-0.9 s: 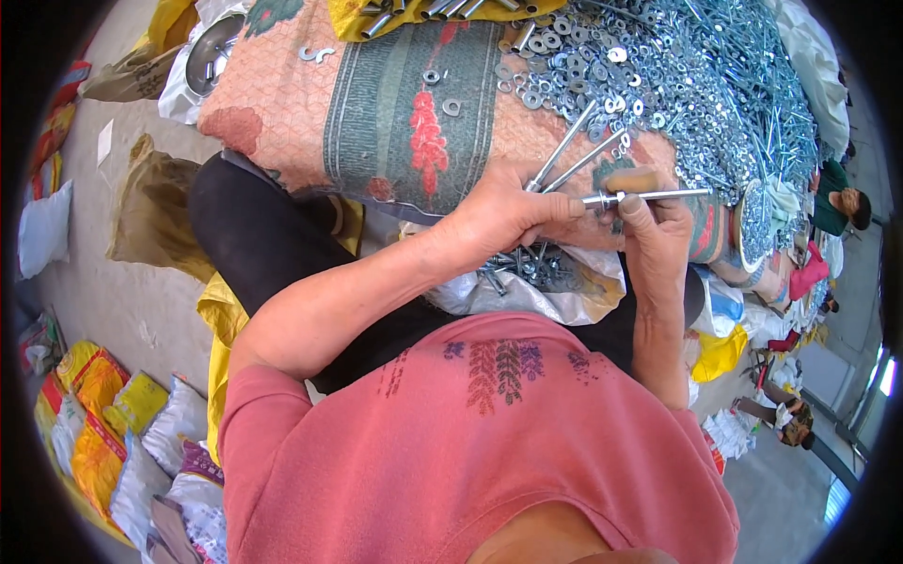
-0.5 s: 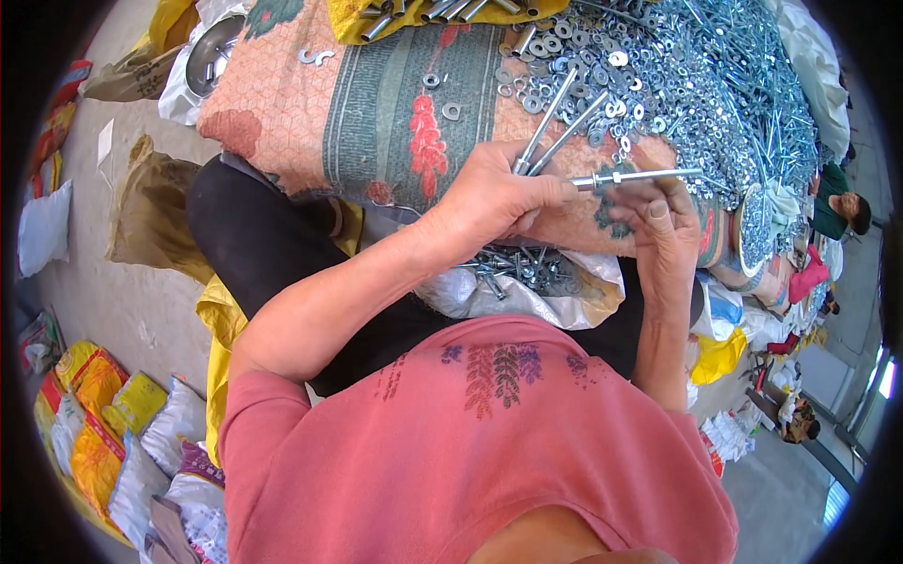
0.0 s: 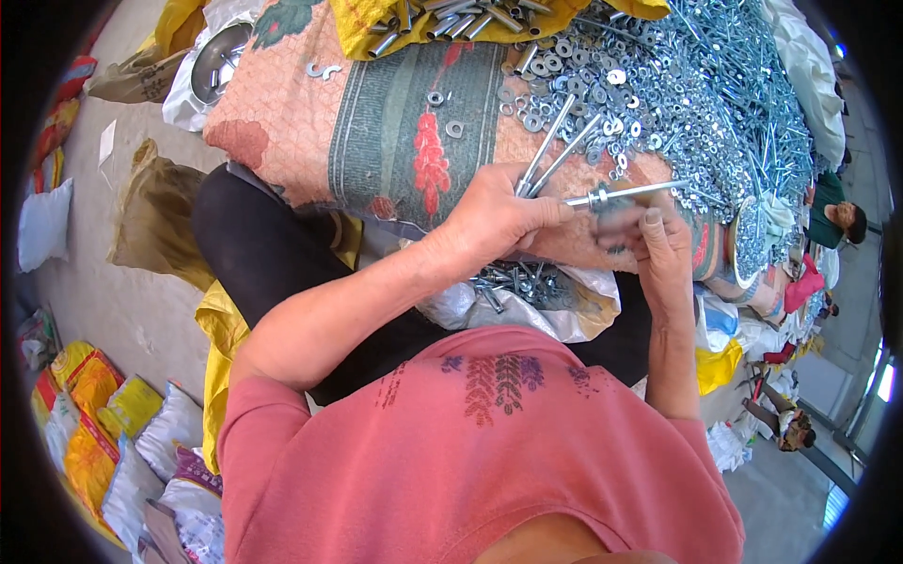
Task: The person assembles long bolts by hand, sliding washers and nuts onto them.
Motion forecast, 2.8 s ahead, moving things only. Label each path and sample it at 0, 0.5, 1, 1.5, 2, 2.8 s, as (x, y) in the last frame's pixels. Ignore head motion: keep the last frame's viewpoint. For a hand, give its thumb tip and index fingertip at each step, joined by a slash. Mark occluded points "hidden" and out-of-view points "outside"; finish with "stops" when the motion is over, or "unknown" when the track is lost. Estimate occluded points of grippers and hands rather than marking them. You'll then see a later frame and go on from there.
long steel bolt with washer and nut: (625, 193) (617, 217) hidden hidden hidden hidden
pair of long steel bolts: (553, 151) (583, 199) (569, 163) (566, 161) (573, 173) (569, 193)
left hand: (576, 216)/(558, 218) (572, 239)/(559, 229) (565, 204)/(574, 212) (563, 201)/(567, 208) (562, 207)/(562, 220) (565, 231)/(563, 232)
right hand: (648, 210)/(615, 190) (599, 225)/(596, 215) (636, 209)/(638, 196) (645, 164)/(648, 163) (637, 172)/(645, 172) (622, 206)/(621, 190)

